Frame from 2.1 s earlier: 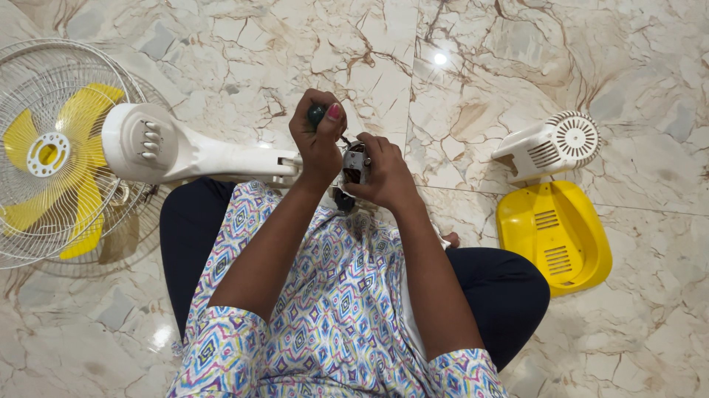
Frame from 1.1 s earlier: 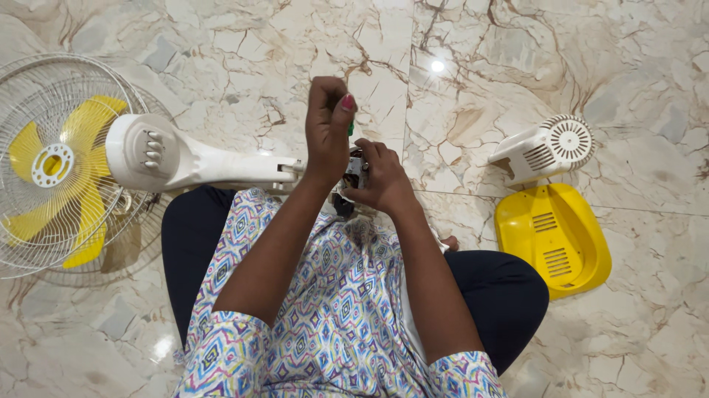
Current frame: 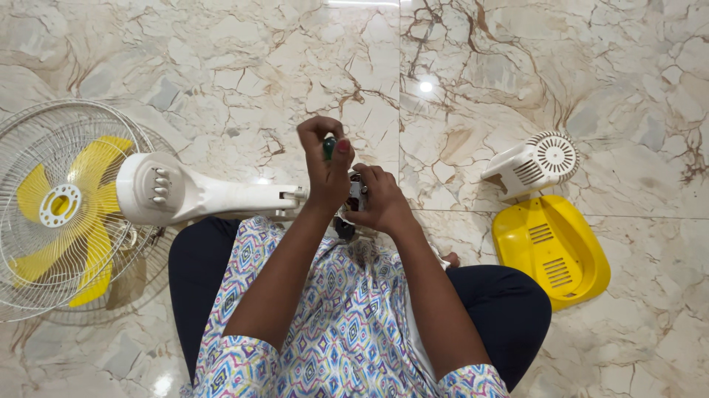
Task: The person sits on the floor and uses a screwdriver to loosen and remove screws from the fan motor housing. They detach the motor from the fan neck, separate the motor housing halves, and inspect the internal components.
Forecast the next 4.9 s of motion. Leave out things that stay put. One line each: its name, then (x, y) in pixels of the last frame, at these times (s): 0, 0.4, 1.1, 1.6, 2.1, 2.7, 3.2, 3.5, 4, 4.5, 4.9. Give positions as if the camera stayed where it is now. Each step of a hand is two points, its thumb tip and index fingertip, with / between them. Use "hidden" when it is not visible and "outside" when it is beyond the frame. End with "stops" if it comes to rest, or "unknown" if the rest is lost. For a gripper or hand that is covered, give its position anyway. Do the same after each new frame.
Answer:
green-handled screwdriver: (330, 149) (336, 150) (339, 167) (335, 163) (331, 155) (328, 149) (334, 152) (337, 158) (329, 156) (336, 153) (338, 163)
left hand: (342, 142)/(332, 126) (334, 144)/(338, 133) (317, 149)/(343, 149) (324, 152)/(317, 147) (309, 135)/(333, 133) (336, 147)/(327, 131) (318, 140)/(337, 131) (316, 140)/(339, 142) (330, 152)/(328, 136) (319, 139)/(337, 136) (317, 141)/(339, 149)

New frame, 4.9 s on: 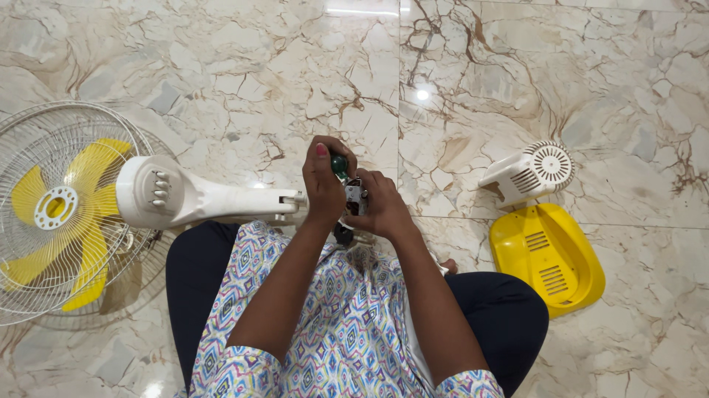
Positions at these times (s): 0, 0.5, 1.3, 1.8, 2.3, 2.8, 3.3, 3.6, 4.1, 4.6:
green-handled screwdriver: (340, 168) (343, 162) (346, 162) (345, 154) (358, 160) (342, 163) (341, 164) (349, 154) (338, 156) (340, 155)
left hand: (320, 146)/(341, 154) (355, 156)/(340, 145) (330, 148)/(352, 143) (346, 143)/(351, 136) (351, 141)/(362, 148) (357, 162)/(342, 148) (363, 155)/(339, 153) (360, 156)/(358, 146) (326, 140)/(334, 130) (327, 140)/(340, 132)

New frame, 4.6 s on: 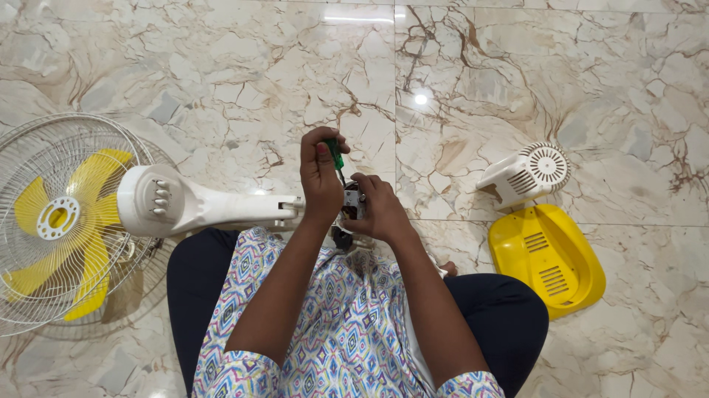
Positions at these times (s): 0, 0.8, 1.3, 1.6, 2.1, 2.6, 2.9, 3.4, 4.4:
left hand: (323, 144)/(336, 136) (353, 153)/(350, 140) (322, 150)/(332, 134) (341, 148)/(336, 139) (333, 150)/(334, 136) (331, 143)/(329, 128) (322, 148)/(328, 139) (325, 149)/(326, 133) (324, 159)/(329, 145)

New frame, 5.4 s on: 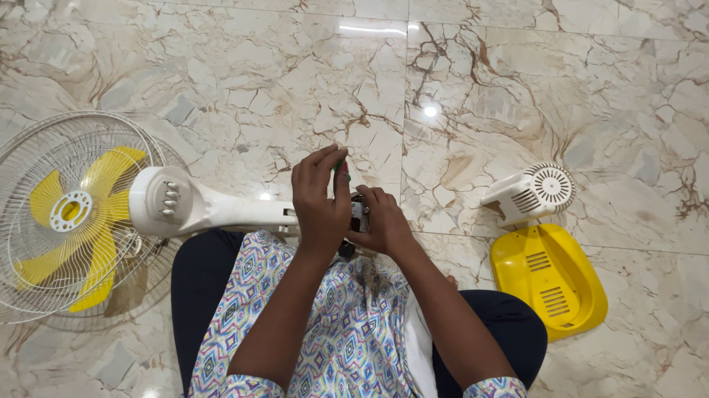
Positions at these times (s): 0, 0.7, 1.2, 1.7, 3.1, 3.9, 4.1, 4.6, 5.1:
left hand: (343, 168)/(343, 151) (361, 182)/(342, 170) (342, 170)/(337, 163) (353, 176)/(346, 167) (345, 171)/(345, 158) (341, 175)/(336, 158) (359, 179)/(338, 163) (360, 181)/(342, 166) (343, 172)/(335, 161)

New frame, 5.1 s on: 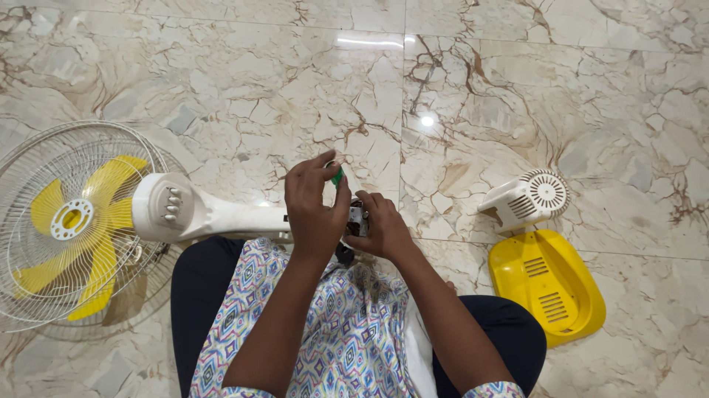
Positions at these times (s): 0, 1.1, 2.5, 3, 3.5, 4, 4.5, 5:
green-handled screwdriver: (338, 179) (336, 184) (336, 185) (342, 183) (342, 178) (334, 185) (341, 187) (331, 197)
left hand: (345, 178)/(337, 168) (345, 178)/(332, 180) (348, 188)/(329, 171) (340, 182)/(337, 169) (343, 185)/(343, 170) (342, 179)/(335, 171) (335, 185)/(335, 167) (326, 191)/(325, 177)

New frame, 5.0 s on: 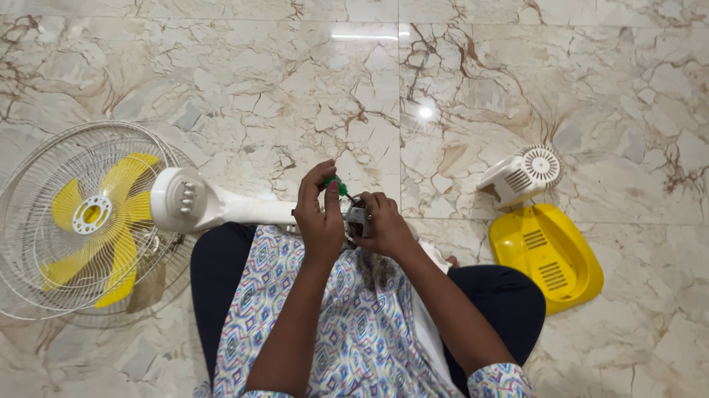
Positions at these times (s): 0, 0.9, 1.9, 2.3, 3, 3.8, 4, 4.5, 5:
green-handled screwdriver: (339, 188) (323, 201) (337, 190) (335, 197) (334, 193) (350, 187) (343, 188) (337, 183) (341, 198)
left hand: (334, 182)/(332, 170) (332, 195)/(322, 189) (334, 183)/(337, 172) (323, 188)/(341, 181) (333, 187)/(343, 181) (339, 177)/(354, 176) (329, 173)/(347, 177) (341, 183)/(337, 171) (331, 187)/(350, 195)
right hand: (356, 240)/(362, 193) (350, 250)/(366, 205) (344, 245)/(362, 201) (345, 244)/(361, 201) (345, 247)/(361, 204) (343, 249)/(361, 204) stops

